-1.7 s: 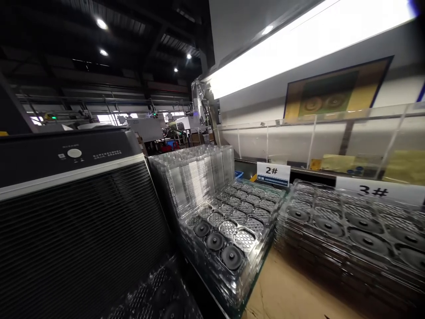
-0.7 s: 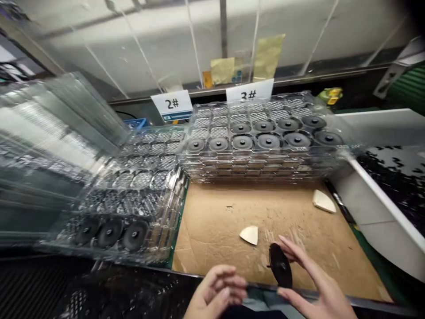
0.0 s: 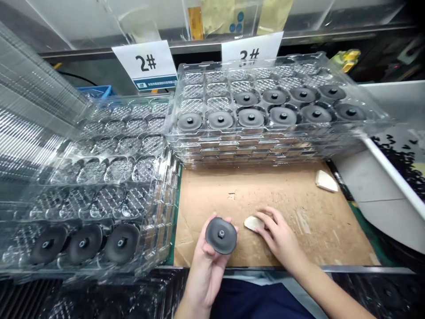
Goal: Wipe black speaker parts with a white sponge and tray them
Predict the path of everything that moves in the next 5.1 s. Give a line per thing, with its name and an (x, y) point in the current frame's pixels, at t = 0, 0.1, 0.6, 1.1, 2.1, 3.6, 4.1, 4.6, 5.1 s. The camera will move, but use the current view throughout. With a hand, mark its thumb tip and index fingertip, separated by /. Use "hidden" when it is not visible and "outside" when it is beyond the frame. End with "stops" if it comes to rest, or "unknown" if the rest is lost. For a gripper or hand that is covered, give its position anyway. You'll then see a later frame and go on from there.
black round speaker part: (221, 235) (221, 233) (243, 247) (285, 272) outside hidden hidden hidden hidden
white wedge sponge: (253, 223) (251, 230) (253, 261) (284, 232) (275, 225) stops
stack of black speaker parts: hidden hidden hidden hidden hidden (415, 257) (419, 262) (423, 269) (396, 289)
left hand: (207, 244)/(215, 218) (206, 243)/(215, 216) (251, 262)/(237, 221) (278, 298)/(268, 235) (341, 278)/(339, 282) (339, 260)/(334, 260) (319, 255)/(322, 254) (312, 252)/(318, 253) (347, 257)/(340, 251)
right hand: (257, 225)/(252, 217) (255, 228)/(248, 223) (257, 270)/(238, 258) (289, 234)/(279, 222) outside (397, 241)/(421, 244) (396, 247)/(424, 250) (395, 251)/outside (384, 294)/(407, 287)

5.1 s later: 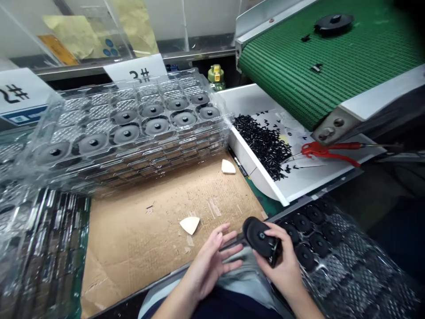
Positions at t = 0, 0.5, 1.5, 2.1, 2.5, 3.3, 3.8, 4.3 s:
stack of black speaker parts: (262, 239) (208, 265) (180, 268) (181, 265) (181, 268) (182, 267) (173, 274) (185, 277)
left hand: (222, 232)/(230, 226) (193, 242)/(203, 230) (158, 250)/(178, 237) (164, 249)/(175, 239) (164, 253)/(178, 242) (163, 252)/(178, 238) (156, 283)/(176, 241) (170, 295)/(180, 247)
right hand: (258, 247)/(265, 234) (209, 286)/(210, 257) (177, 280)/(181, 245) (183, 276)/(178, 252) (178, 284)/(169, 256) (180, 280)/(171, 251) (177, 279)/(169, 252) (187, 286)/(183, 251)

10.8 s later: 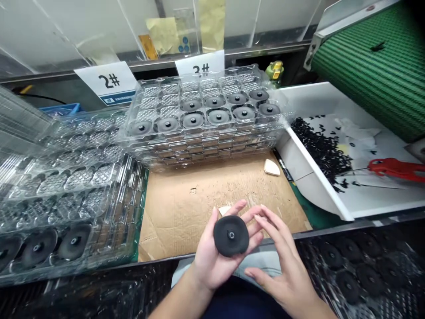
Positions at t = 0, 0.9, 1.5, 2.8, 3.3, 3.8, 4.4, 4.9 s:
white wedge sponge: (225, 211) (225, 211) (225, 211) (204, 246) (218, 220) (205, 206) (224, 218) (216, 215)
black round speaker part: (231, 236) (213, 253) (198, 236) (211, 239) (212, 240) (214, 241) (189, 224) (191, 226)
left hand: (218, 207)/(244, 204) (202, 236)/(229, 238) (186, 235)/(200, 220) (216, 250)/(216, 218) unknown
right hand: (251, 267)/(260, 220) (225, 265)/(215, 225) (237, 218)/(235, 206) (221, 252)/(205, 245) (225, 231)/(206, 231) (220, 212)/(205, 208) (228, 221)/(224, 211) (216, 221)/(210, 215)

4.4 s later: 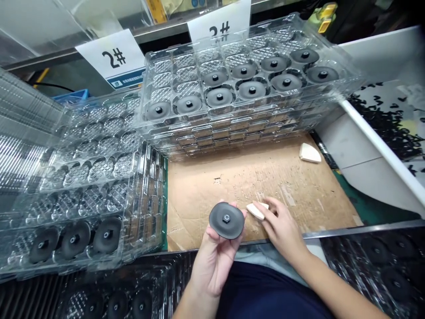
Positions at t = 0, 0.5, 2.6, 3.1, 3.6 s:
white wedge sponge: (256, 210) (259, 210) (276, 213) (236, 239) (208, 242)
black round speaker part: (226, 220) (230, 223) (250, 254) hidden hidden
left hand: (209, 227)/(222, 204) (223, 235)/(222, 205) (234, 267)/(248, 222) unknown
right hand: (260, 213)/(254, 202) (257, 216)/(248, 209) (276, 225)/(259, 213) (255, 247)/(227, 249) (248, 230)/(223, 230)

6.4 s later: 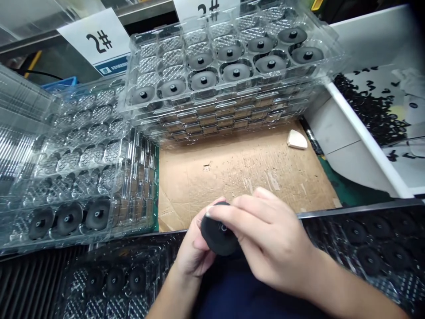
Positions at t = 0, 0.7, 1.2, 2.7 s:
white wedge sponge: (209, 214) (224, 213) (247, 211) (237, 183)
black round speaker part: hidden (214, 220) (217, 210) (222, 231)
right hand: (237, 232)/(212, 227) (236, 220)/(213, 215) (251, 205)/(243, 201) (243, 190)/(228, 186)

